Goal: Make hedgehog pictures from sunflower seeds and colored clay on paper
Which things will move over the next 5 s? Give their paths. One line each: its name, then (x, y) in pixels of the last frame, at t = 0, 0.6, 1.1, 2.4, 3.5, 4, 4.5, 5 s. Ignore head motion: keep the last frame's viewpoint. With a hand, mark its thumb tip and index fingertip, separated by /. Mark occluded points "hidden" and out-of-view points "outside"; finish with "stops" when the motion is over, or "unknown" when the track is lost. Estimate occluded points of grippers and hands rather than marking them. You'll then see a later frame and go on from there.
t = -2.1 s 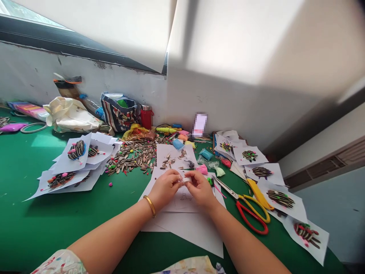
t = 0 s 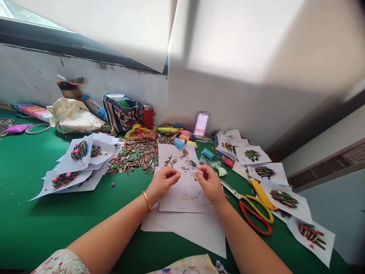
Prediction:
lump of white clay: (197, 174) (233, 173) (229, 176) stops
small piece of white clay: (179, 175) (176, 176) (180, 178) (185, 182) (184, 184) (183, 185) (186, 183) (185, 183)
left hand: (181, 176)/(179, 176) (180, 172)/(177, 176) (181, 175)/(178, 181) (187, 183)/(185, 185) (187, 182)/(183, 191) (186, 181)/(181, 189) (187, 182)/(184, 189) (186, 181)/(184, 187)
right hand: (197, 173)/(197, 172) (232, 175)/(234, 170) (186, 181)/(182, 173) (187, 182)/(187, 185) (183, 187)/(182, 187) (183, 186)/(183, 186) (184, 186)/(183, 183) (184, 186)/(182, 181)

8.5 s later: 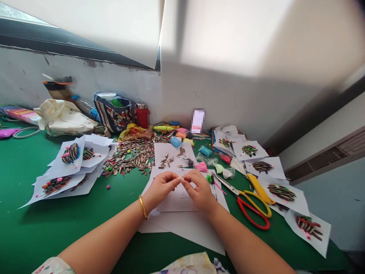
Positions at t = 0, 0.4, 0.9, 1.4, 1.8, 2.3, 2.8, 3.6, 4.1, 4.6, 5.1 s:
left hand: (183, 179)/(179, 184) (183, 180)/(178, 183) (181, 180)/(180, 182) (183, 180)/(182, 181) (181, 181)/(180, 181) (182, 181)/(182, 182) (181, 179)/(179, 182) (182, 182)/(181, 173) (183, 182)/(182, 173) (183, 181)/(181, 171) (182, 178)/(180, 181)

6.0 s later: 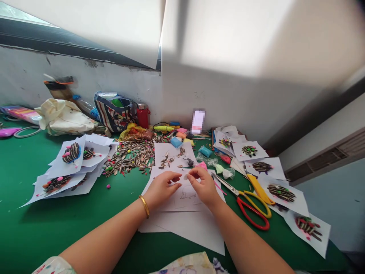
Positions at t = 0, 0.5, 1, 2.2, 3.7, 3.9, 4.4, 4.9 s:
left hand: (181, 184)/(182, 176) (180, 189)/(186, 186) (183, 184)/(183, 179) (184, 183)/(182, 190) (184, 179)/(180, 186) stops
right hand: (188, 175)/(188, 177) (194, 171)/(194, 171) (186, 178)/(187, 179) (180, 188)/(177, 182) (184, 182)/(183, 181) (185, 180)/(186, 184) (189, 176)/(184, 178) (187, 178)/(184, 177)

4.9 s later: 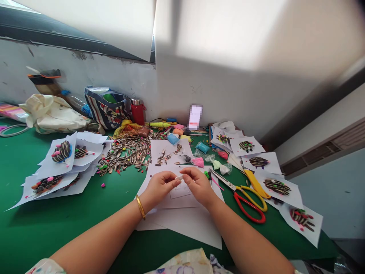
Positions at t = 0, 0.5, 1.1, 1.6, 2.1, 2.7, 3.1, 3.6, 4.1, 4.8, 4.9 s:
small piece of white clay: (180, 177) (179, 177) (180, 178) (180, 177) (178, 188) stops
left hand: (181, 180)/(178, 183) (179, 176)/(177, 183) (180, 177)/(178, 183) (179, 177)/(178, 182) (171, 182)/(176, 183) (172, 186)/(175, 187) (171, 189)/(175, 191) (171, 191)/(178, 191) (172, 188)/(178, 187) stops
right hand: (184, 175)/(181, 174) (179, 183)/(177, 173) (178, 183)/(176, 176) (184, 175)/(183, 175) (182, 186)/(178, 188) (185, 180)/(179, 181) (181, 185)/(180, 186) (182, 184)/(181, 185) (182, 182)/(180, 185) (187, 189)/(177, 186) (187, 189)/(178, 186)

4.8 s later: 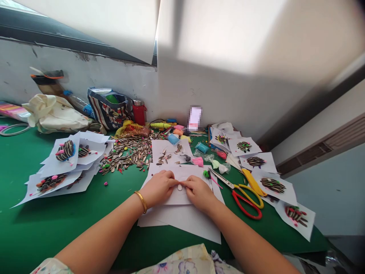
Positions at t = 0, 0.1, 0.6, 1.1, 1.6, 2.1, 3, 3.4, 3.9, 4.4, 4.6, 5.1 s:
left hand: (174, 186)/(181, 187) (174, 186)/(180, 187) (174, 187)/(182, 186) (173, 186)/(181, 185) (177, 190)/(181, 184) (178, 198)/(179, 184) (178, 199)/(179, 185) (179, 201)/(182, 182) (179, 197)/(181, 180) (178, 197)/(181, 182) (175, 195)/(181, 179) (172, 195)/(179, 187)
right hand: (188, 188)/(178, 185) (188, 187)/(178, 185) (188, 184)/(180, 182) (188, 184)/(180, 182) (187, 184)/(180, 182) (187, 185)/(180, 182) (186, 185)/(180, 182) (187, 185)/(180, 181) (190, 183)/(182, 178) (188, 180)/(180, 178) (189, 180)/(180, 179) (187, 183)/(177, 182)

